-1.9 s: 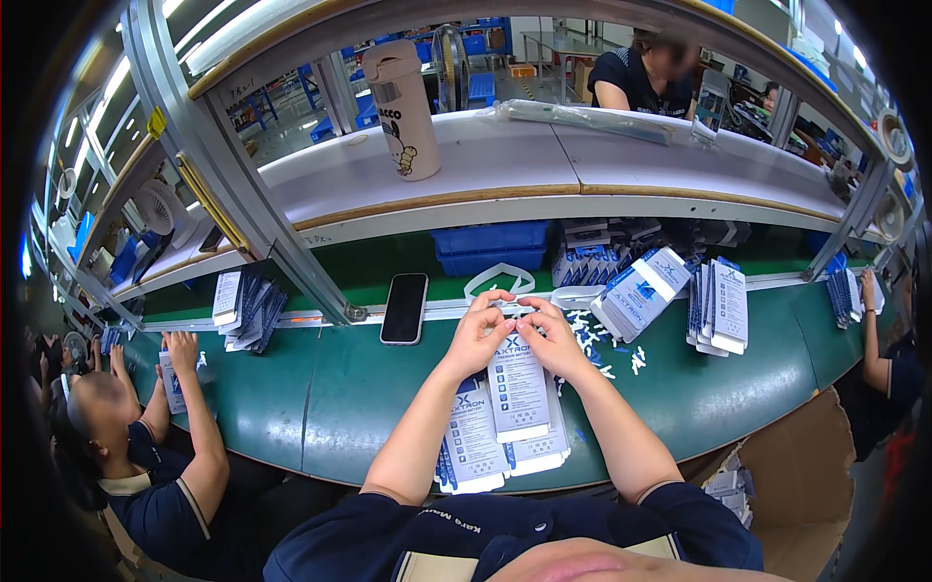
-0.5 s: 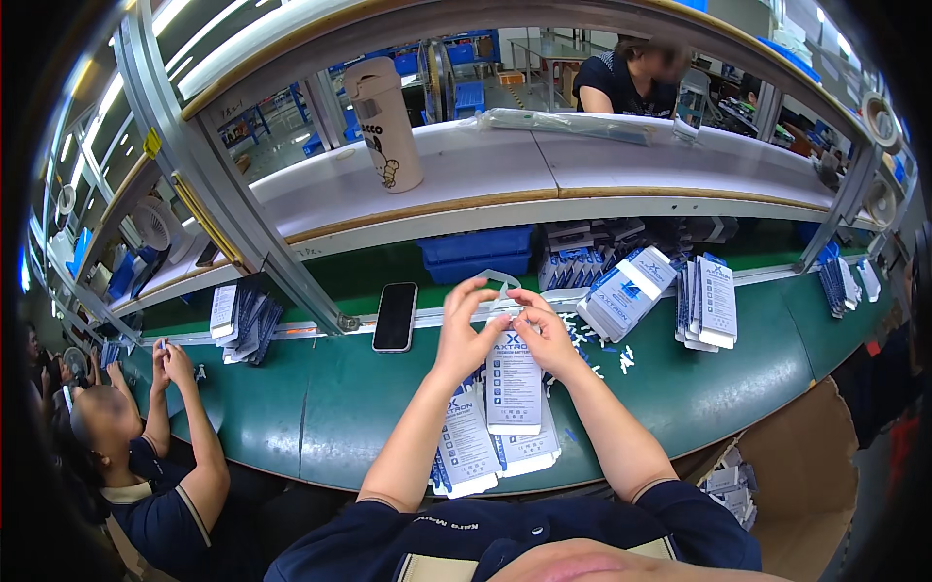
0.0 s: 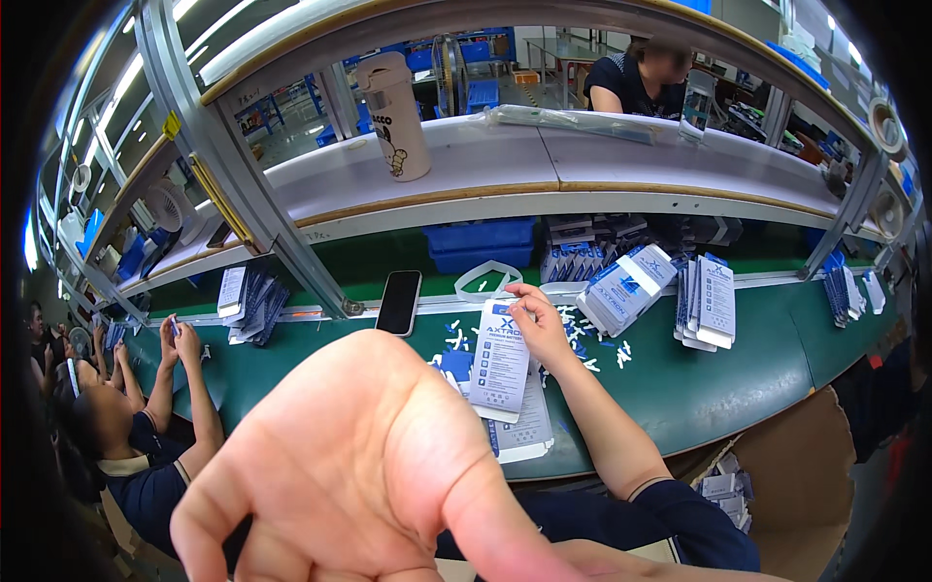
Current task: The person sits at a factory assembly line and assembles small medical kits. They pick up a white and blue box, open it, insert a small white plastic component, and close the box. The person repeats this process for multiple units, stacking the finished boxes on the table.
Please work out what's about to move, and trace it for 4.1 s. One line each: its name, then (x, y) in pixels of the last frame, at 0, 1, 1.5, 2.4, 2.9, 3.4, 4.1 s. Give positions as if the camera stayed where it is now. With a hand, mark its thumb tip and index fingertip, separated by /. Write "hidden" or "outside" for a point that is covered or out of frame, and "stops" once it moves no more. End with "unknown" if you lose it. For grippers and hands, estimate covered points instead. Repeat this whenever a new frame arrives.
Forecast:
left hand: outside outside (699, 565)/(732, 531) (129, 314)/(142, 286) (166, 329)/(177, 310) (154, 345)/(164, 327) (144, 339)/(157, 312)

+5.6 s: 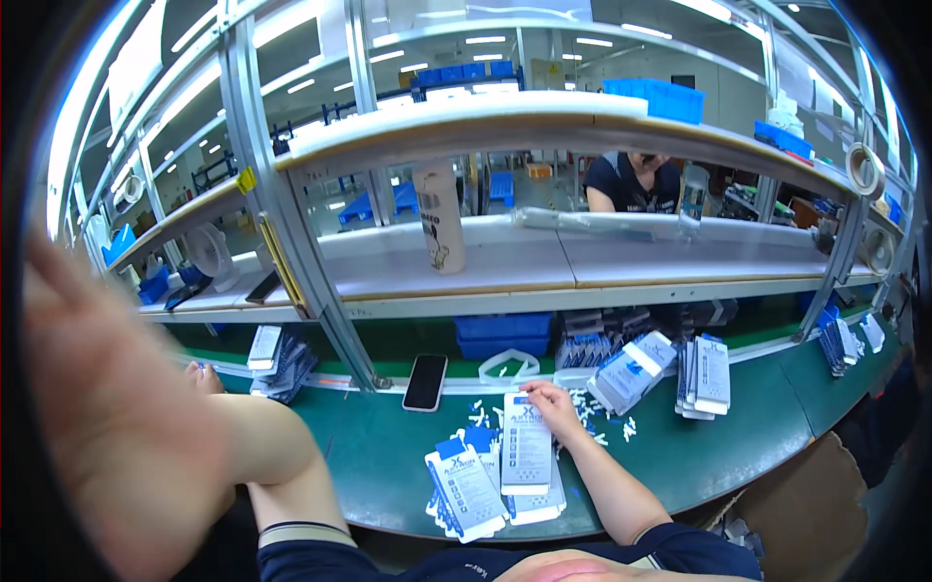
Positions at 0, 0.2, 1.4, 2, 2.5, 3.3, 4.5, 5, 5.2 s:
flat white and blue Axtrom box: (526, 442) (513, 427) (492, 385) (484, 391) (477, 389) (477, 382) (496, 378) (510, 368) (516, 369)
right hand: (530, 399)/(527, 407) (532, 387)/(526, 391) (514, 337)/(512, 346) (504, 338)/(498, 339) (504, 338)/(498, 341) (502, 342)/(498, 334) (526, 331)/(530, 312) (559, 317)/(558, 317) (570, 316)/(565, 320)

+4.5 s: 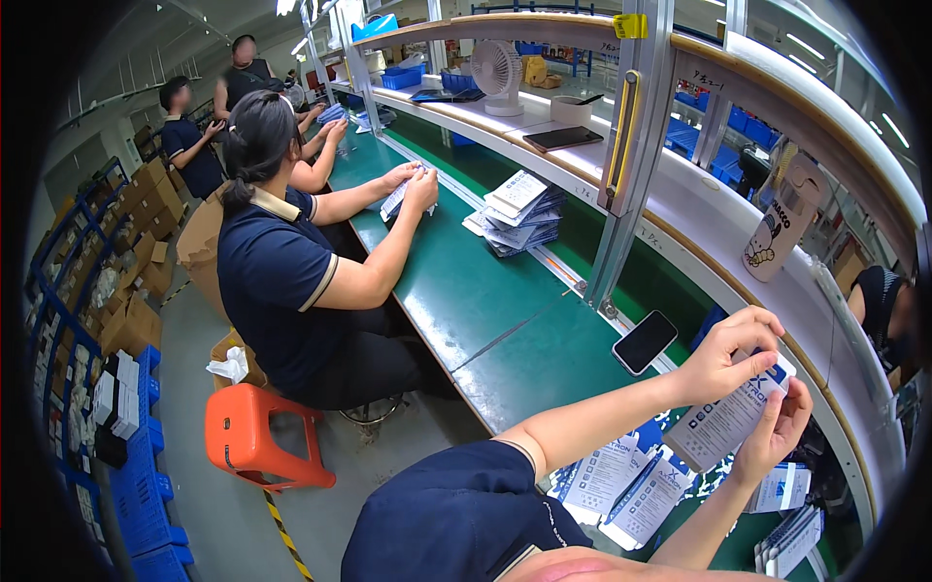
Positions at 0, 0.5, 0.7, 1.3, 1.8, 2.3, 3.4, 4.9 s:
flat white and blue Axtrom box: (728, 415) (743, 415) (744, 419) (740, 421) (737, 423) (731, 431) (726, 443) (752, 364)
left hand: (768, 360)/(768, 351) (777, 373)/(786, 355) (778, 379)/(779, 373) (773, 365)/(775, 359) (777, 371)/(775, 367) (763, 376)/(766, 374) (778, 401)/(756, 391) (751, 327)/(745, 326)
right hand: (778, 396)/(791, 381) (805, 410)/(802, 406) (809, 416)/(801, 412) (813, 399)/(805, 382) (810, 406)/(801, 393) (801, 412)/(800, 400) (789, 405)/(784, 425) (705, 412)/(775, 355)

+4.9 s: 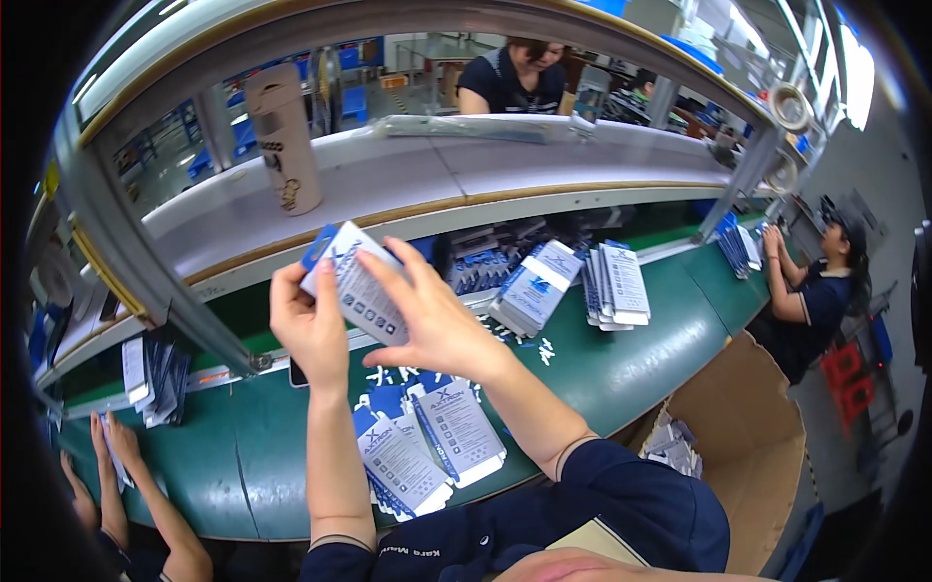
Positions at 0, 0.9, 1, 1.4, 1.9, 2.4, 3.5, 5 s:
flat white and blue Axtrom box: (361, 284) (620, 274) (622, 272) (620, 267) (697, 307) hidden hidden hidden
loose stack of white and blue boxes: (616, 285) (616, 285) (616, 285) (614, 277) (700, 331) hidden hidden hidden
banded bundle of flat boxes: (534, 288) (534, 288) (534, 288) (534, 288) (534, 288) (534, 288) (531, 291) (458, 349)
left hand: (323, 265)/(321, 268) (331, 266)/(342, 277) (324, 268)/(335, 278) (323, 266)/(338, 279) (303, 260)/(320, 271) (321, 271)/(339, 284) (348, 274)/(361, 294) (463, 328)/(448, 287)
right hand: (379, 358)/(369, 253) (590, 288)/(630, 245) (579, 291)/(616, 240) (600, 265)/(611, 233) (684, 320)/(700, 289) (717, 412)/(719, 412) (557, 260)/(560, 267) (498, 275)/(516, 253)

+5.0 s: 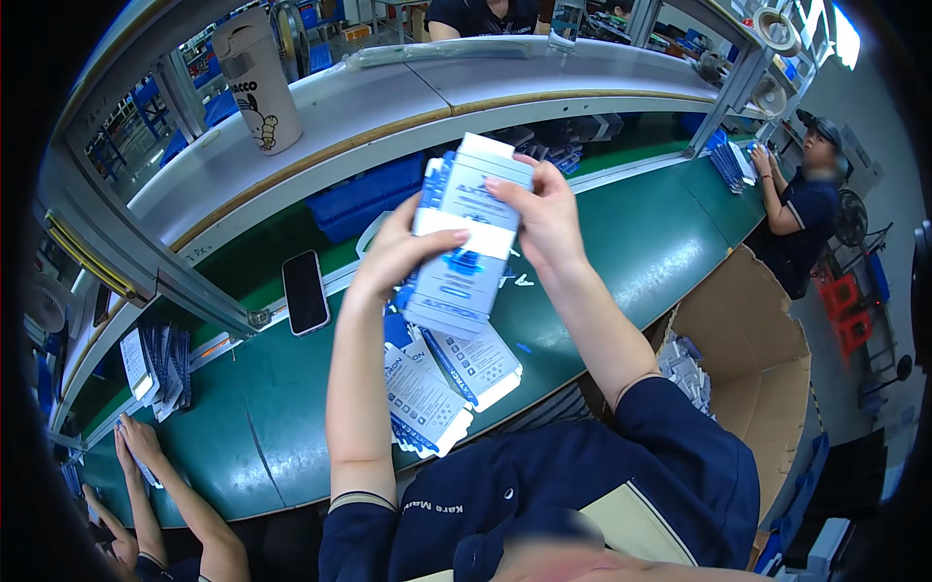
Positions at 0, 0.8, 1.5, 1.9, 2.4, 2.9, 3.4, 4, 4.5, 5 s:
banded bundle of flat boxes: (466, 240) (175, 342) (166, 349) (167, 330) (170, 321) (179, 307) (177, 308) (182, 296) (181, 288) (198, 281)
white paper band loop: (373, 236) (380, 244) (419, 71) (399, 78) (422, 95) stops
flattened white paper band: hidden hidden (382, 26) (354, 78) (359, 100) stops
bunch of folded blue and white boxes: hidden (459, 158) (459, 158) (459, 158) (459, 158) (463, 155) (468, 160) (496, 167) (724, 317) hidden
single folded blue and white box: hidden hidden hidden hidden hidden hidden hidden hidden (478, 185) (504, 247)
left hand: (465, 236)/(444, 200) (152, 350)/(139, 243) (146, 358)/(132, 246) (147, 340)/(149, 224) (146, 336)/(150, 218) (154, 313)/(156, 210) (155, 314)/(155, 207) (161, 307)/(164, 196) (161, 305)/(182, 195) (167, 300)/(195, 184)
right hand: (495, 179)/(511, 158) (406, 237)/(402, 236) (448, 60)/(429, 50) (399, 74)/(381, 55) (479, 177)/(525, 135) (429, 163)/(466, 91) (452, 178)/(469, 118) (504, 200)/(498, 154) (706, 338)/(735, 309) (492, 261)/(508, 218)

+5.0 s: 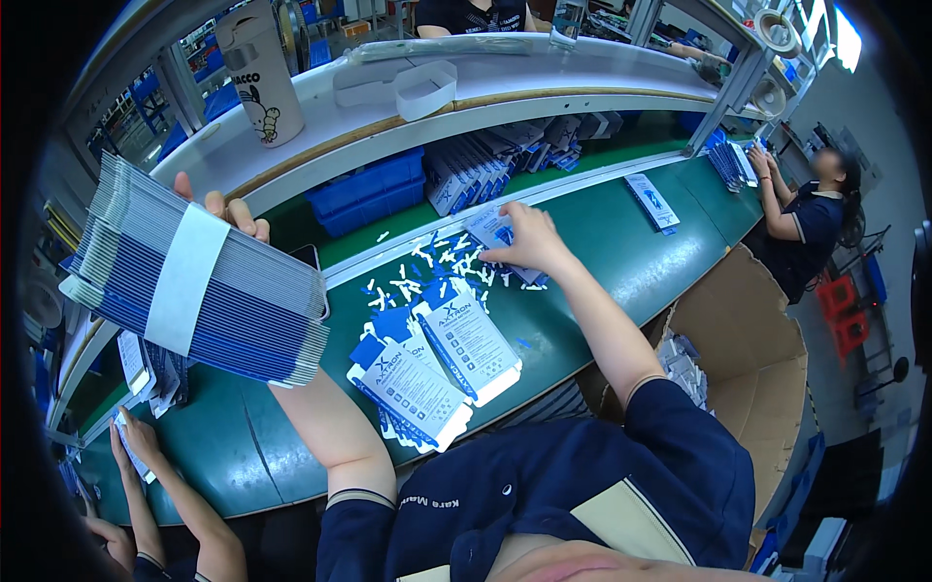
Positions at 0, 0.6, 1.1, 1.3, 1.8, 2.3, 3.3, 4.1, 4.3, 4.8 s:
banded bundle of flat boxes: (197, 274) (181, 284) (194, 273) (187, 285) (193, 268) (181, 285) (181, 283) (192, 265) (186, 267) (211, 256)
single folded blue and white box: (504, 242) (726, 294) hidden hidden hidden hidden hidden hidden hidden hidden
single folded blue and white box: (651, 202) (651, 202) (652, 202) (687, 261) hidden hidden hidden hidden hidden hidden
thick row of folded blue boxes: (467, 180) (467, 180) (467, 180) (467, 180) (467, 180) (454, 177) (455, 171) (662, 273) (729, 321) hidden
left hand: (166, 292)/(195, 175) (159, 297)/(184, 185) (168, 289)/(194, 175) (161, 308)/(187, 185) (181, 277)/(187, 166) (167, 296)/(169, 180) (170, 291)/(169, 180) (175, 256)/(192, 174) (166, 259)/(195, 175) (190, 278)/(213, 168)
right hand: (490, 257)/(506, 214) (701, 270)/(723, 260) (646, 228)/(663, 211) (679, 273)/(703, 264) (496, 205)/(541, 152) (435, 203)/(494, 153) (451, 200)/(485, 152) (659, 316)/(709, 282) (700, 347)/(744, 346) (560, 223)/(572, 177)

